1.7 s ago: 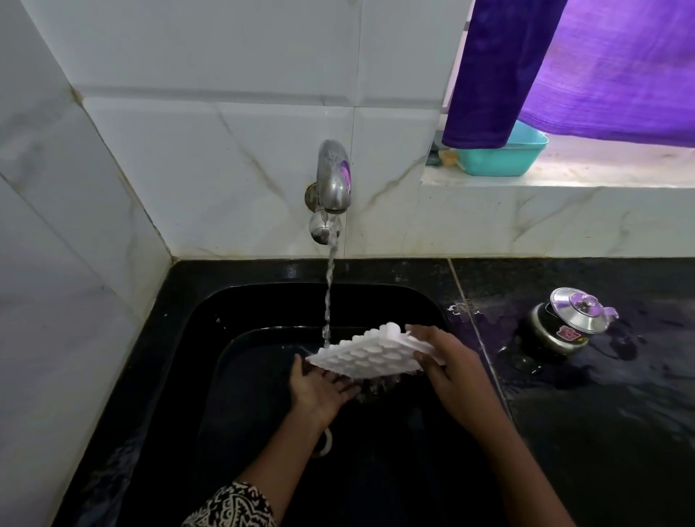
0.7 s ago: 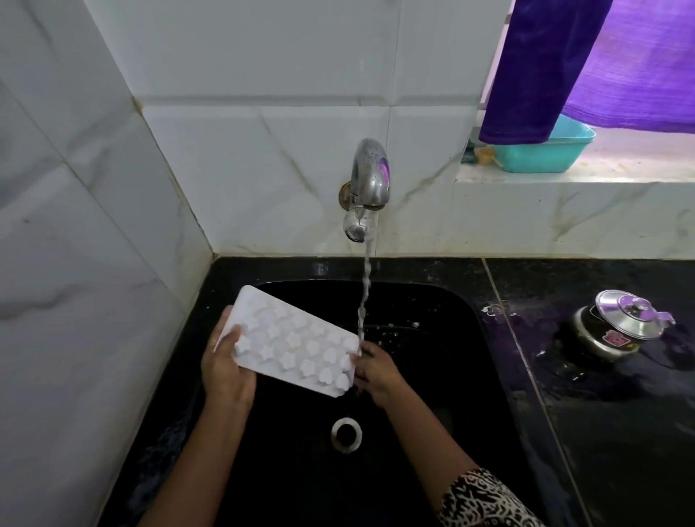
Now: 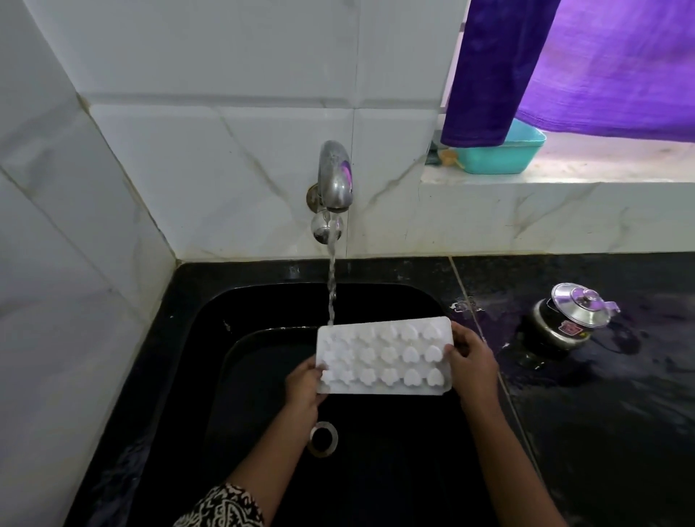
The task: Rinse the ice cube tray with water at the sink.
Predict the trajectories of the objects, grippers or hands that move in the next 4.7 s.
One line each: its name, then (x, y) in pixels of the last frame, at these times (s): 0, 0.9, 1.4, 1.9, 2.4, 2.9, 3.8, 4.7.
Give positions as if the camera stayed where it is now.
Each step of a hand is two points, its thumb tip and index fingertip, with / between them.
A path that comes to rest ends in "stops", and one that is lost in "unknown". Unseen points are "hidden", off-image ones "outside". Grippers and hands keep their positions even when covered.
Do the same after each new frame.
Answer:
white ice cube tray: (384, 356) (338, 375) (371, 333) (262, 346) (352, 345) (310, 364) (307, 391) (335, 342)
left hand: (324, 375)/(328, 360) (276, 383)/(295, 382) (315, 339)/(305, 314) (199, 355)/(185, 332) (289, 361)/(278, 341) (246, 380)/(233, 357) (249, 389)/(235, 367) (246, 325)/(255, 321)
right hand: (446, 350)/(445, 327) (400, 343)/(395, 342) (437, 358)/(454, 325) (336, 353)/(340, 329) (404, 288)/(409, 273) (319, 212)/(312, 233) (374, 388)/(361, 387) (383, 335)/(429, 289)

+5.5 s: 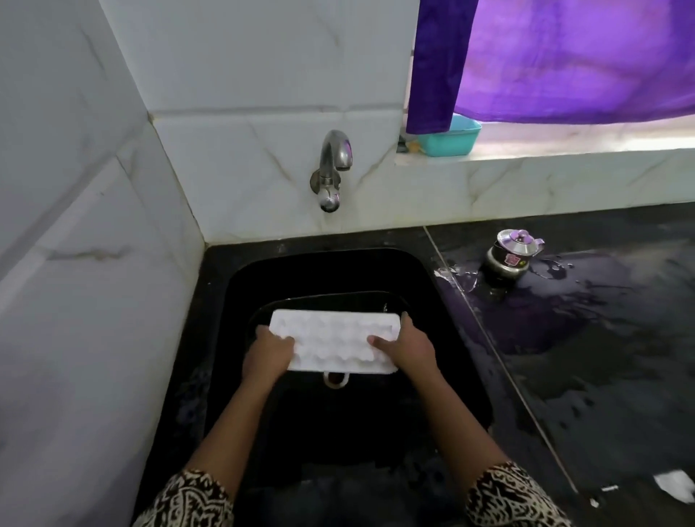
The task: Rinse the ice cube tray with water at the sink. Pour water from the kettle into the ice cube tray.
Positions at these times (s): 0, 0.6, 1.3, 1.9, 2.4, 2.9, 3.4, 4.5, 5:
white ice cube tray: (335, 341) (493, 295) (569, 330) stops
small steel kettle with lid: (513, 253) (513, 253) (513, 253) (513, 253) (510, 255) (548, 249) (552, 272) (545, 274) (546, 273)
left hand: (287, 341)/(269, 335) (439, 291)/(423, 283) (570, 355)/(502, 314) (581, 354)/(505, 313) (585, 353)/(503, 312) (586, 351)/(504, 311) (582, 351)/(504, 310) (572, 355)/(502, 292) (572, 354)/(504, 292)
right hand: (370, 335)/(406, 313) (567, 288)/(563, 288) (624, 333)/(618, 314) (545, 239)/(535, 246) (526, 247)/(552, 253) (574, 228)/(591, 237) (568, 248)/(596, 257) (556, 249)/(586, 257) (557, 247)/(584, 254)

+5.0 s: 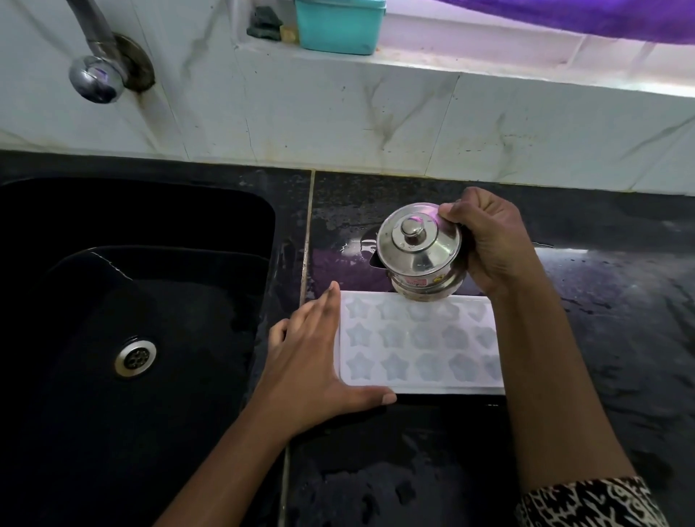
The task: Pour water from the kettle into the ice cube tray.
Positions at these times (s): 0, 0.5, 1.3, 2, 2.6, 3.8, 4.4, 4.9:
small steel kettle with lid: (421, 251) (422, 252) (427, 251) (430, 248) (463, 248) (468, 246) (489, 236) (502, 248)
right hand: (437, 207)/(473, 222) (435, 208)/(472, 221) (441, 204)/(474, 218) (448, 198)/(481, 216) (483, 201)/(519, 218) (489, 197)/(523, 217) (519, 187)/(541, 202) (525, 199)/(562, 222)

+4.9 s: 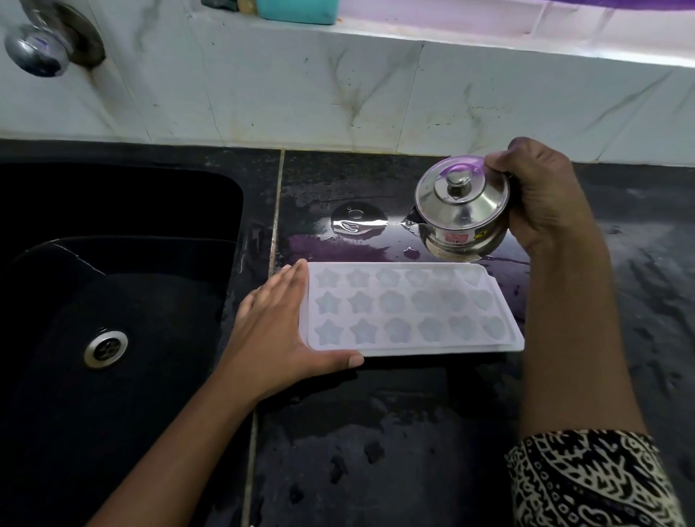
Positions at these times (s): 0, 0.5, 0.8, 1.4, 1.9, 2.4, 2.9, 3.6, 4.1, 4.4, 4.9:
small steel kettle with lid: (462, 206) (464, 208) (465, 208) (462, 208) (462, 208) (469, 203) (497, 211) stops
right hand: (484, 158)/(517, 175) (484, 161)/(519, 177) (486, 159)/(525, 171) (482, 158)/(517, 175) (483, 158)/(519, 173) (498, 153)/(516, 161) (520, 162)/(553, 179) (522, 166)/(562, 183) (518, 166)/(554, 181) stops

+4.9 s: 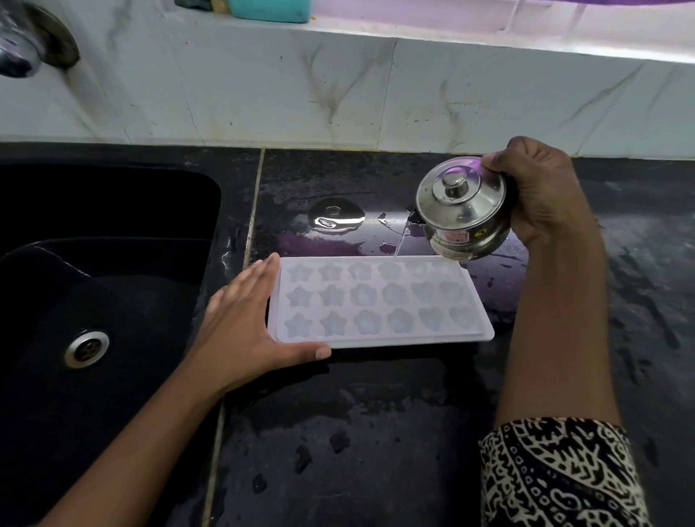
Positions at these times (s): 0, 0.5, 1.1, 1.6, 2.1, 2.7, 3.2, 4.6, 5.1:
small steel kettle with lid: (464, 206) (483, 192) (522, 207) (503, 209) (502, 205) (497, 204) (509, 198) (535, 201) (534, 200)
left hand: (327, 356)/(277, 246) (336, 352)/(279, 248) (342, 347)/(280, 248) (338, 350)/(277, 249) (338, 350)/(279, 248) (341, 351)/(279, 247) (341, 349)/(281, 247) (336, 350)/(278, 254) (335, 351)/(279, 253)
right hand: (481, 158)/(511, 174) (517, 150)/(534, 154) (541, 164)/(576, 174) (516, 163)/(551, 173) (515, 155)/(554, 168) (508, 157)/(541, 169) (528, 151)/(562, 164) (553, 150)/(587, 161) (550, 150)/(586, 160)

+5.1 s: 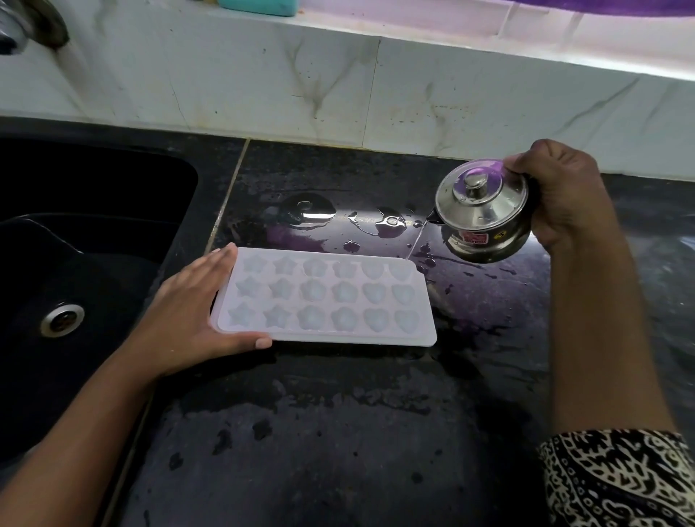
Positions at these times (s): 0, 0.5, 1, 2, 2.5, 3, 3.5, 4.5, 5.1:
small steel kettle with lid: (484, 210) (485, 210) (486, 207) (328, 205) (297, 207) (300, 207) (299, 205) (338, 199) (338, 204)
right hand: (503, 160)/(533, 173) (504, 159)/(535, 175) (506, 158)/(534, 171) (342, 147)/(371, 166) (301, 150)/(329, 162) (304, 148)/(331, 161) (305, 148)/(332, 164) (347, 138)/(378, 156) (343, 146)/(376, 164)

